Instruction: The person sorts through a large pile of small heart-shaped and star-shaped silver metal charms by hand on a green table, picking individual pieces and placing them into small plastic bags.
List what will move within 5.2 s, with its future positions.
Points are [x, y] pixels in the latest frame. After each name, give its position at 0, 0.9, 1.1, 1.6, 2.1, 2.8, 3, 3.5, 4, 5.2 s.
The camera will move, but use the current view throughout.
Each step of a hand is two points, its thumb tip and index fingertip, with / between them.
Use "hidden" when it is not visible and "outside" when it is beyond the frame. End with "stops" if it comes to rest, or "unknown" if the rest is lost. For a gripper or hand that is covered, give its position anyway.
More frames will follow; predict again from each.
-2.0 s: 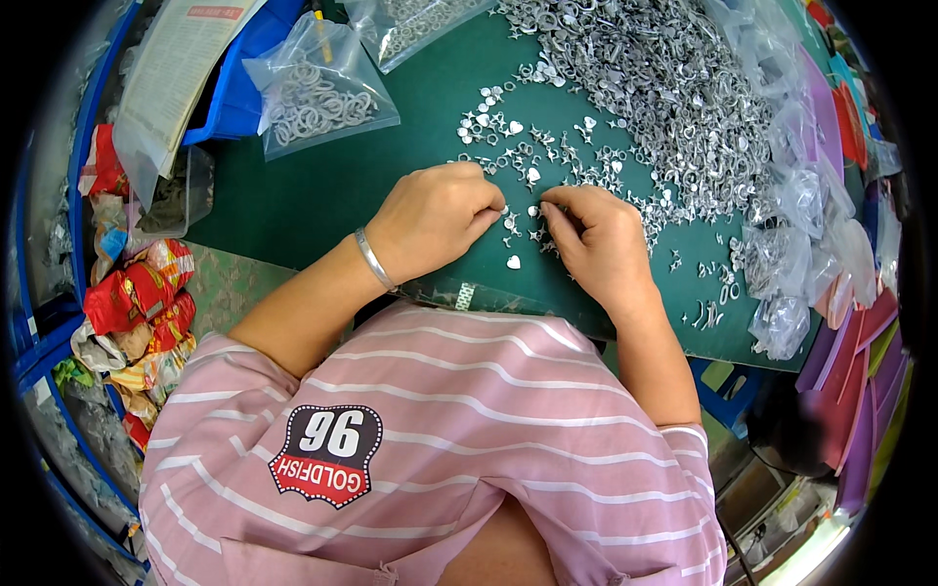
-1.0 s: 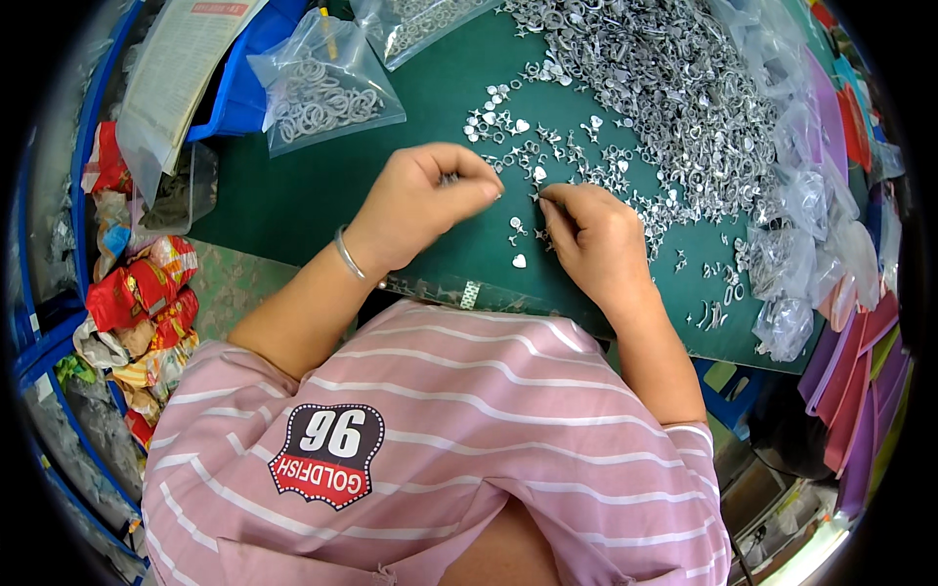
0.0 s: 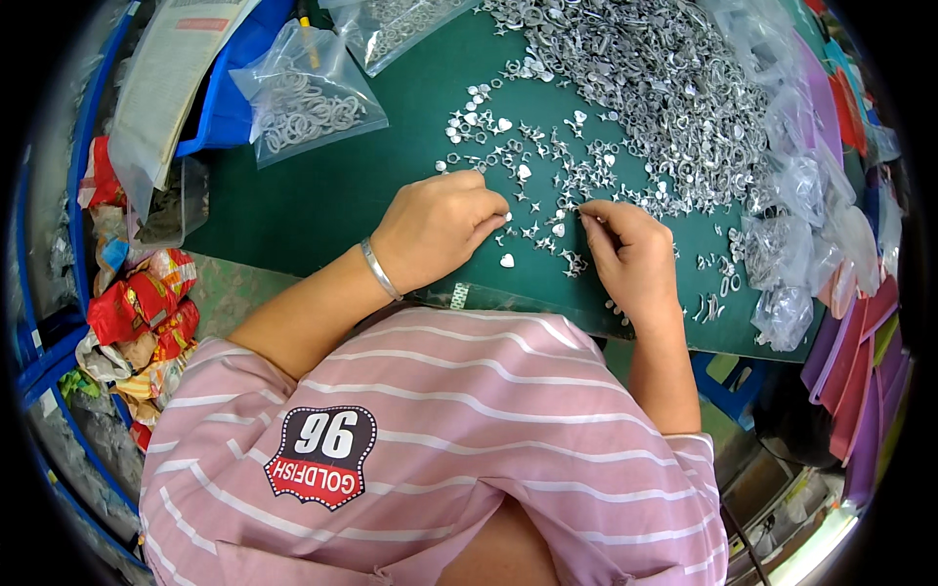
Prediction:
left hand: [495, 218]/[499, 211] [432, 153]/[447, 156] [413, 143]/[431, 145] [448, 127]/[447, 117] [435, 125]/[436, 116] [478, 99]/[470, 98] [471, 97]/[465, 93] [448, 68]/[453, 80] [466, 107]/[465, 100] [424, 99]/[437, 96]
right hand: [589, 220]/[587, 210] [562, 216]/[561, 207] [577, 208]/[574, 204] [521, 136]/[514, 130] [529, 116]/[526, 112] [518, 103]/[518, 99] [529, 99]/[526, 93] [544, 74]/[536, 84] [497, 99]/[501, 100] [468, 128]/[470, 127]

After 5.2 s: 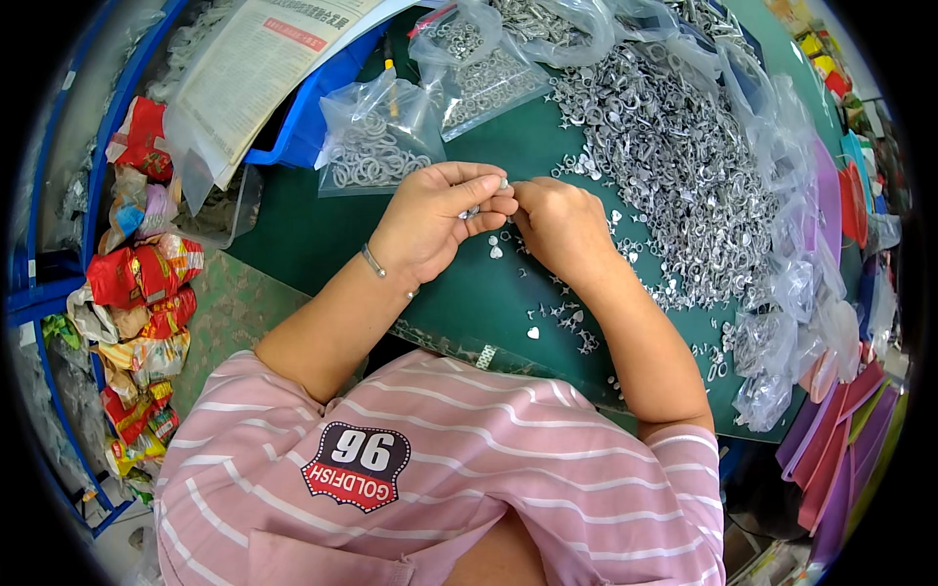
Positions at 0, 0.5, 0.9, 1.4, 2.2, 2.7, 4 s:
handful of silver charms: [469, 211] [461, 191] [462, 189] [474, 200] [453, 215] hidden hidden
left hand: [494, 177]/[503, 176] [500, 186]/[506, 182] [488, 187]/[499, 176] [498, 205]/[503, 198] [487, 227]/[488, 222] [489, 231]/[496, 228] [613, 244]/[667, 193]
right hand: [520, 207]/[521, 206] [561, 171]/[552, 179] [574, 185]/[562, 196] [540, 228]/[537, 220] [585, 234]/[583, 236] [666, 273]/[654, 275] [625, 219]/[599, 200]

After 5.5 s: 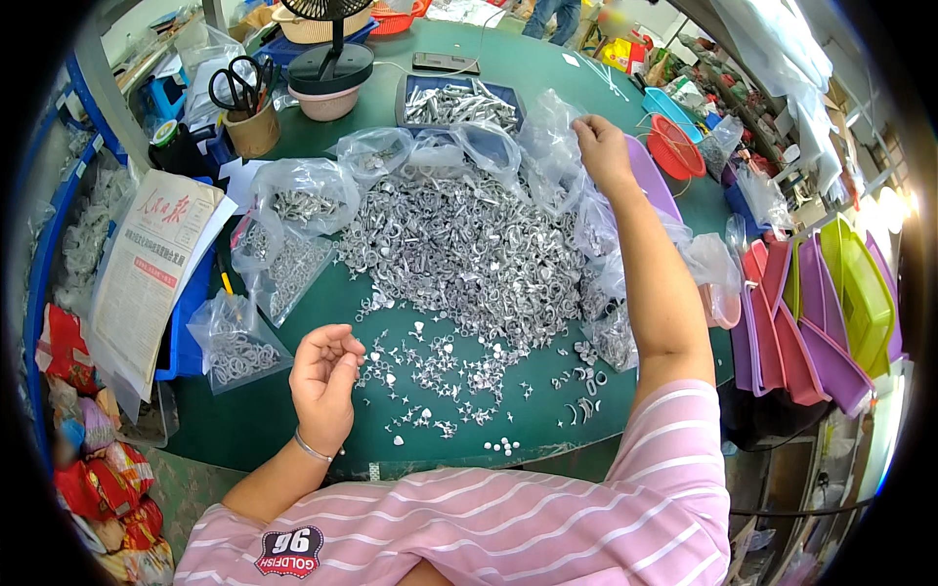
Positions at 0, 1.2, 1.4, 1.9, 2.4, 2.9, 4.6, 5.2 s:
left hand: [352, 356]/[347, 327] [340, 356]/[336, 331] [339, 353]/[335, 327] [292, 356]/[290, 329] [352, 387]/[355, 362] [478, 466]/[485, 463] [328, 434]/[329, 426] [325, 436]/[328, 428]
right hand: [575, 125]/[575, 127] [543, 130]/[537, 134] [548, 141]/[536, 135] [532, 318]/[527, 307] [488, 443]/[495, 430] [507, 437]/[504, 423] [475, 78]/[464, 80] [515, 116]/[501, 112]

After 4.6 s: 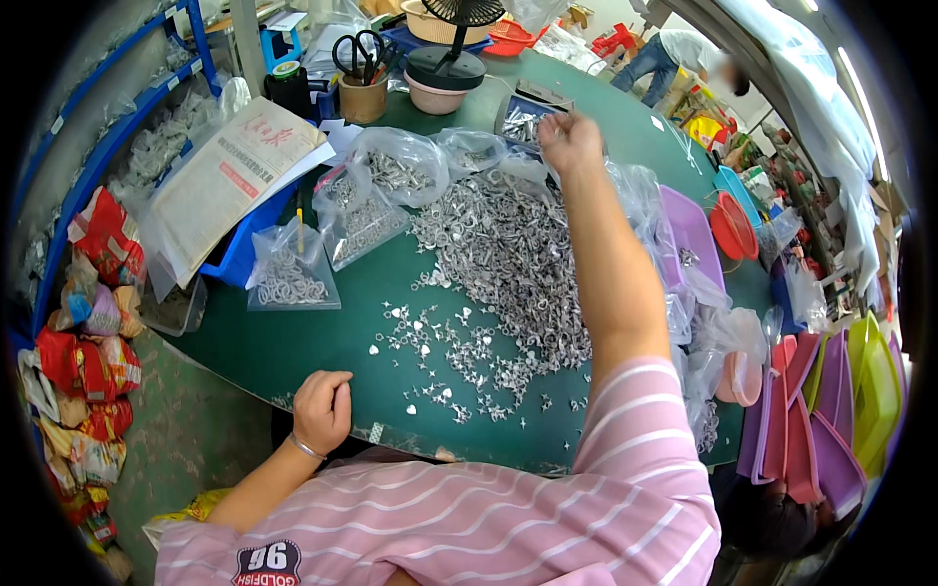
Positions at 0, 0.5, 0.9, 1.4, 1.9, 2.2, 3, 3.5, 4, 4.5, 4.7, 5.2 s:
left hand: [342, 384]/[346, 377] [338, 386]/[344, 379] [340, 385]/[344, 376] [389, 408]/[391, 390] [404, 405]/[406, 398] [408, 393]/[410, 388] [421, 336]/[424, 329] [411, 338]/[417, 330] [397, 327]/[404, 323] [410, 315]/[412, 313] [394, 291]/[397, 289] [495, 319]/[498, 313]
right hand: [567, 110]/[556, 111] [596, 148]/[585, 142] [566, 336]/[557, 324] [483, 423]/[474, 396] [480, 394]/[479, 385] [480, 385]/[480, 382] [506, 367]/[503, 360] [478, 325]/[477, 322] [530, 334]/[527, 329] [529, 332]/[525, 331] [511, 332]/[515, 334] [504, 334]/[511, 327]

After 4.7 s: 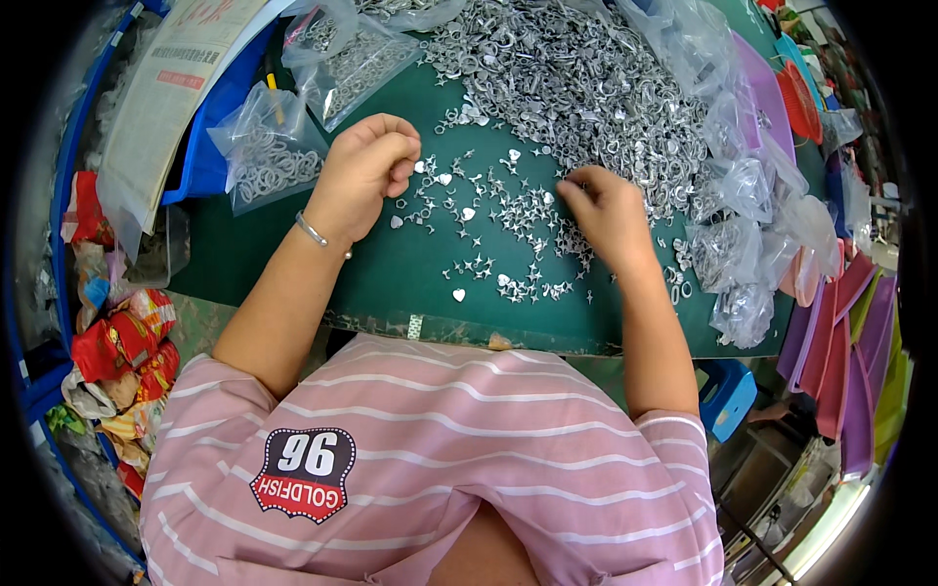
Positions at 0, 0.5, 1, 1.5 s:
left hand: [414, 142]/[418, 139] [550, 164]/[554, 156] [543, 148]/[550, 146] [541, 161]/[540, 159]

